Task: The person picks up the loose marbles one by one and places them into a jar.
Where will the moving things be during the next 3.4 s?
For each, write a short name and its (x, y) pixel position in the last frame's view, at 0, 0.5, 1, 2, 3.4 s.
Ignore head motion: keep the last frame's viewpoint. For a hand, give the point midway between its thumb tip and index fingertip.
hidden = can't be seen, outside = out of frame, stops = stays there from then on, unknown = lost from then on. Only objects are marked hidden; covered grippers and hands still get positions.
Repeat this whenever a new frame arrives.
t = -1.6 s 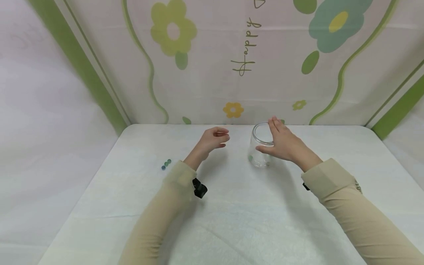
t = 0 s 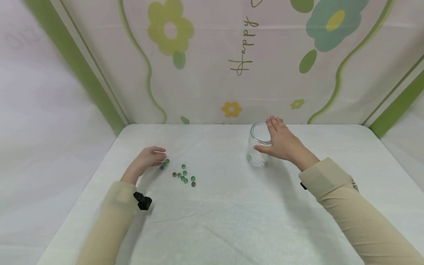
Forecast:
blue marble: (162, 167) (162, 167) (162, 167) (161, 164) (203, 141)
left hand: (164, 154) (160, 161) (161, 165) (160, 158) (199, 140)

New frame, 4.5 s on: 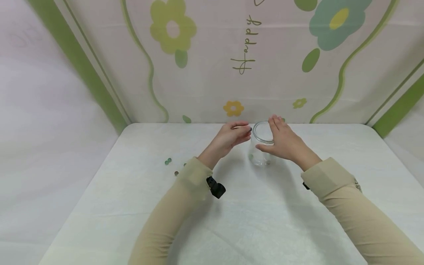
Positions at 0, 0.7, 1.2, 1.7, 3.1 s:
blue marble: (250, 130) (259, 129) (260, 130) hidden (263, 163)
left hand: (250, 125) (260, 125) (261, 126) (261, 126) (233, 135)

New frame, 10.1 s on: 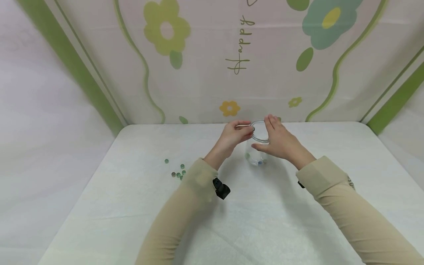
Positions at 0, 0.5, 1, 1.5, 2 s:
left hand: (252, 125) (255, 125) (254, 124) (252, 124) (238, 129)

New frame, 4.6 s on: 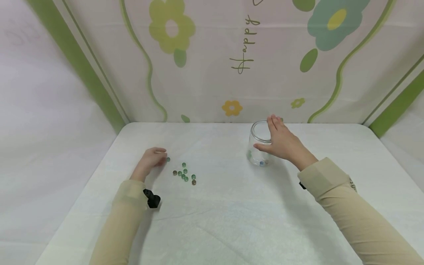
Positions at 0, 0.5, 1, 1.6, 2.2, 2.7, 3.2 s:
green marble: (168, 159) (169, 159) (169, 159) (171, 154) (181, 145) (191, 137) hidden
left hand: (164, 153) (167, 156) (167, 156) (169, 151) (178, 142) (188, 134) unknown

